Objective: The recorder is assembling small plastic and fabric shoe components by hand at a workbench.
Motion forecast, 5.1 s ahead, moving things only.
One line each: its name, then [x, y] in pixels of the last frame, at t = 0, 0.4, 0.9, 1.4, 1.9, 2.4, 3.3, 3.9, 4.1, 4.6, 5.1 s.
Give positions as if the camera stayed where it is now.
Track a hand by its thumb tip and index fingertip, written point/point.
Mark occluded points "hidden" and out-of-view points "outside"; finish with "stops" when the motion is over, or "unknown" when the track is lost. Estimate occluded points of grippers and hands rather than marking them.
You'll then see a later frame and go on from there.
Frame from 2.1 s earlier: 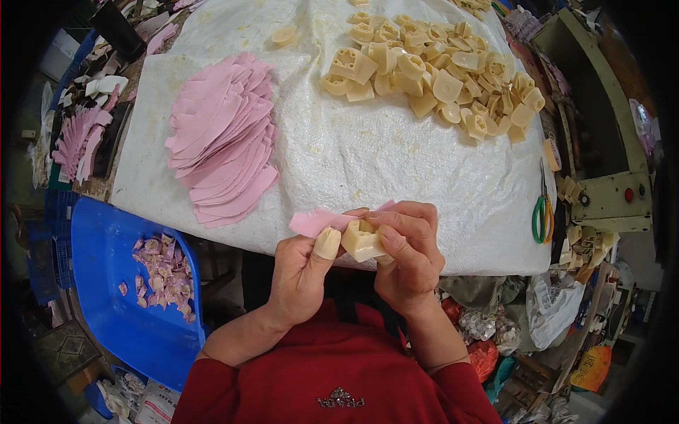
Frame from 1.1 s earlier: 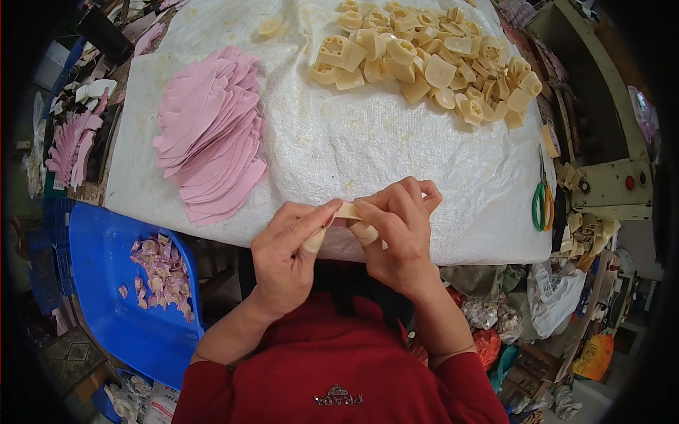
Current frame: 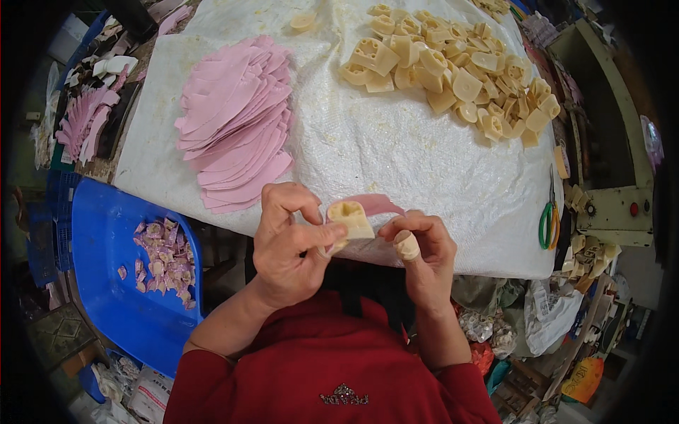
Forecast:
beige plastic shoe heel: [350, 220] [379, 246] [372, 230] [368, 243] [378, 227] [384, 241] [368, 242] [370, 242] [368, 237] [368, 224] [378, 236]
pink glitter fabric strip: [363, 201] [390, 232] [384, 233] [387, 258] [378, 245] [389, 252] [363, 222] [367, 222] [359, 222] [361, 214] [378, 220]
left hand: [337, 228]/[340, 230] [365, 255]/[362, 253] [357, 238]/[354, 241] [363, 252]/[365, 253] [373, 237]/[367, 224] [383, 249]/[375, 238] [363, 236]/[369, 192] [353, 230]/[365, 184] [359, 230]/[368, 189] [366, 254]/[350, 166] [372, 248]/[376, 205]
right hand: [387, 246]/[391, 231] [422, 237]/[396, 231] [395, 241]/[381, 217] [381, 240]/[374, 205] [382, 231]/[386, 218] [382, 245]/[390, 228] [374, 261]/[379, 214] [385, 240]/[356, 222] [380, 246]/[362, 208] [391, 235]/[394, 195] [402, 210]/[385, 211]

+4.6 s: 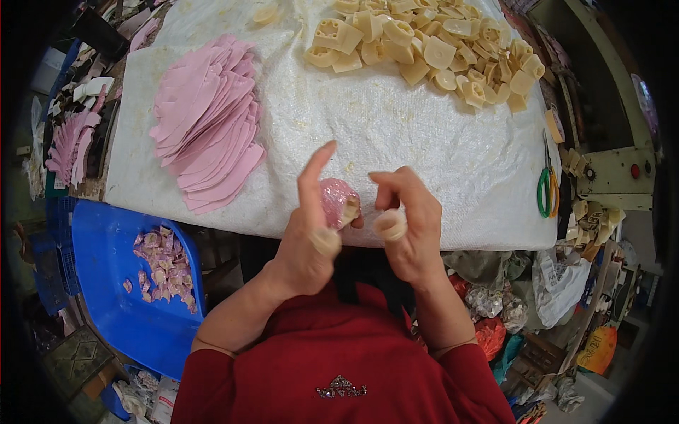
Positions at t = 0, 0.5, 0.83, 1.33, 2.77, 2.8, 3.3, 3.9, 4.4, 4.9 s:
beige plastic shoe heel: [343, 207] [359, 218] [356, 221] [360, 217] hidden hidden hidden hidden hidden hidden
pink glitter fabric strip: [334, 197] [357, 201] [354, 238] [364, 192] hidden hidden hidden hidden hidden hidden
beige plastic shoe heel: [445, 81] [445, 81] [445, 81] [445, 81] [445, 81] [445, 81] [445, 81] [445, 86] [415, 144] [356, 198]
pink glitter fabric strip: hidden hidden hidden hidden [248, 171] [233, 181] [307, 170] [311, 175] [311, 180] [318, 182]
left hand: [336, 238]/[323, 149] [355, 232]/[352, 186] [360, 229]/[357, 194] [373, 218]/[349, 198] [248, 250]/[243, 241] [271, 255]/[266, 244] [300, 167]/[328, 155] [318, 185]/[327, 162] [289, 174]/[321, 165] [300, 185]/[328, 169]
right hand: [368, 216]/[371, 174] [381, 188]/[365, 191] [369, 198]/[366, 197] [379, 193]/[359, 184] [274, 191]/[263, 178] [277, 191]/[266, 176] [375, 172]/[370, 152] [453, 95]/[449, 70] [435, 157]/[425, 131] [364, 211]/[380, 183]

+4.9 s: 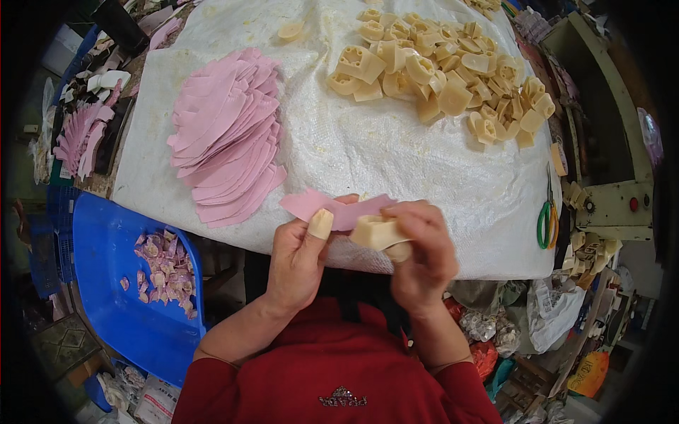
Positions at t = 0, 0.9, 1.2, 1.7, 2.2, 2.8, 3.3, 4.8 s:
beige plastic shoe heel: [376, 232] [365, 234] [358, 229] [366, 236] [364, 243] [362, 251] [377, 252] [377, 243]
pink glitter fabric strip: [337, 211] [337, 219] [341, 226] [353, 246] [365, 241] [380, 234] [361, 257] [376, 261]
left hand: [322, 213]/[347, 198] [327, 233]/[341, 207] [334, 235]/[338, 221] [354, 249]/[354, 228] [362, 259]/[347, 255] [353, 256]/[354, 259] [364, 264]/[369, 263] [377, 248]/[368, 239]
right hand: [381, 243]/[399, 219] [376, 238]/[384, 231] [376, 249]/[372, 234] [373, 248]/[369, 236] [368, 266]/[358, 258] [396, 243]/[385, 228] [398, 250]/[374, 239] [378, 237]/[384, 234]

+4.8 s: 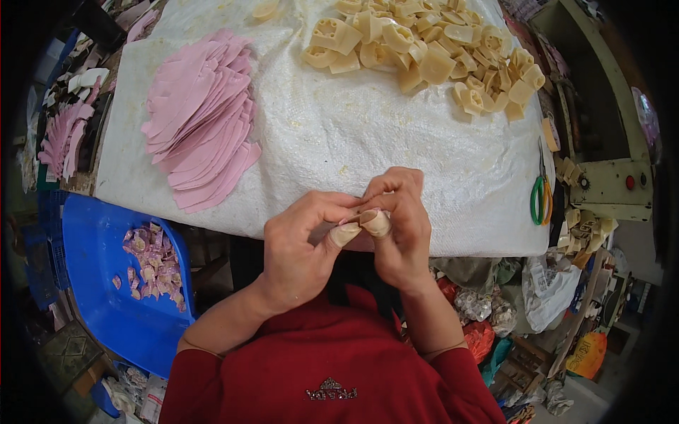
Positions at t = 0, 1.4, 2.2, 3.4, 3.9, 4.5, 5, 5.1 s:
beige plastic shoe heel: [356, 217] [345, 248] [331, 214] [344, 233] [343, 224] hidden hidden hidden
pink glitter fabric strip: [358, 237] [333, 235] [325, 205] [349, 209] [350, 202] hidden hidden hidden
pink glitter fabric strip: hidden hidden hidden hidden hidden hidden [258, 192] [281, 184]
pink glitter fabric strip: hidden hidden hidden hidden hidden hidden [251, 183] [270, 171]
left hand: [358, 224]/[348, 214] [342, 248]/[345, 183] [345, 260]/[315, 158] [359, 238]/[341, 214] [352, 224]/[330, 201] [138, 270]/[117, 265] [239, 254]/[237, 245] [276, 254]/[277, 240]
right hand: [358, 212]/[365, 209] [337, 231]/[320, 224] [347, 226]/[363, 179] [357, 217]/[342, 213] [361, 209]/[350, 192] [272, 197]/[251, 183] [302, 191]/[291, 183] [324, 185]/[310, 175]

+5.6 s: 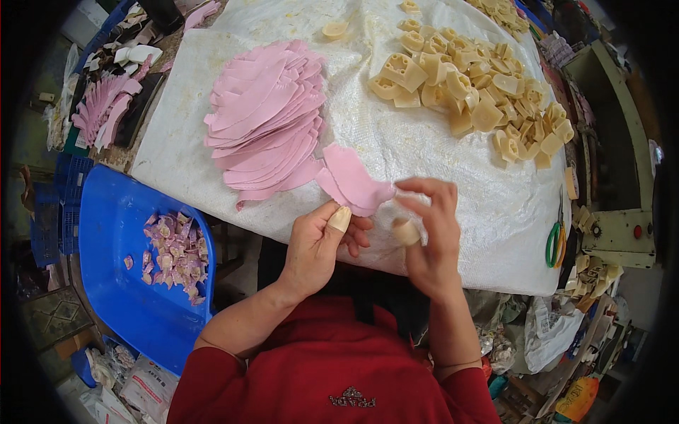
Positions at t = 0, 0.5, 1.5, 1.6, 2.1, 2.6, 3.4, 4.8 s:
beige plastic shoe heel: [486, 116] [486, 116] [435, 185] [437, 188] [404, 240] [399, 244] [393, 225] [386, 237]
pink glitter fabric strip: [342, 195] [282, 257] [352, 183] [359, 184] [378, 213] [374, 222] [418, 235] [410, 218]
pink glitter fabric strip: [353, 176] [293, 184] [345, 170] stops
left hand: [345, 207]/[365, 218] [261, 263]/[288, 251] [326, 190]/[353, 166] [330, 184]/[359, 166] [365, 212]/[393, 206] [365, 227]/[393, 216] [379, 234]/[386, 216] [376, 243]/[383, 243]
right hand: [393, 231]/[395, 202] [327, 187]/[323, 176] [448, 199]/[446, 173] [451, 201]/[449, 175] [405, 238]/[421, 227] [402, 241]/[415, 231] [405, 248]/[401, 233] [410, 255]/[411, 238]

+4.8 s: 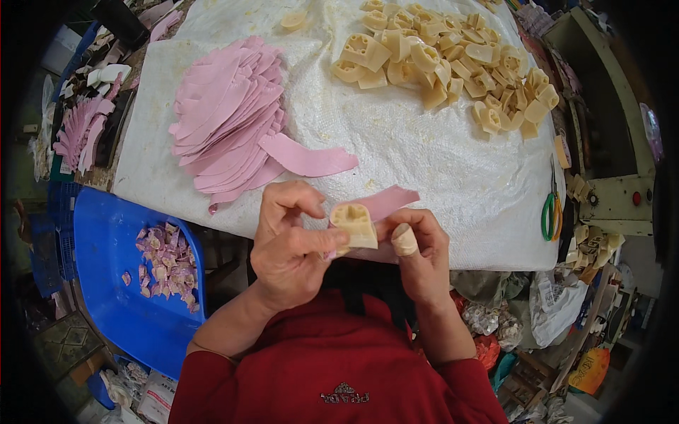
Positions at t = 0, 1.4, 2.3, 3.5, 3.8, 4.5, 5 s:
beige plastic shoe heel: [353, 226] [381, 234] [381, 237] [366, 242] [369, 232] [373, 229] [378, 238]
pink glitter fabric strip: [377, 204] [388, 247] [391, 239] [362, 224] [359, 223] [370, 211] [374, 258]
left hand: [345, 233]/[348, 233] [381, 247]/[376, 238] [374, 243]/[376, 238] [361, 237]/[363, 195] [370, 242]/[368, 192] [377, 250]/[372, 206] [376, 252]/[375, 217]
right hand: [386, 242]/[387, 224] [402, 216]/[385, 196] [431, 246]/[414, 216] [377, 246]/[354, 215] [384, 244]/[365, 203] [396, 228]/[382, 209] [392, 211]/[380, 211]

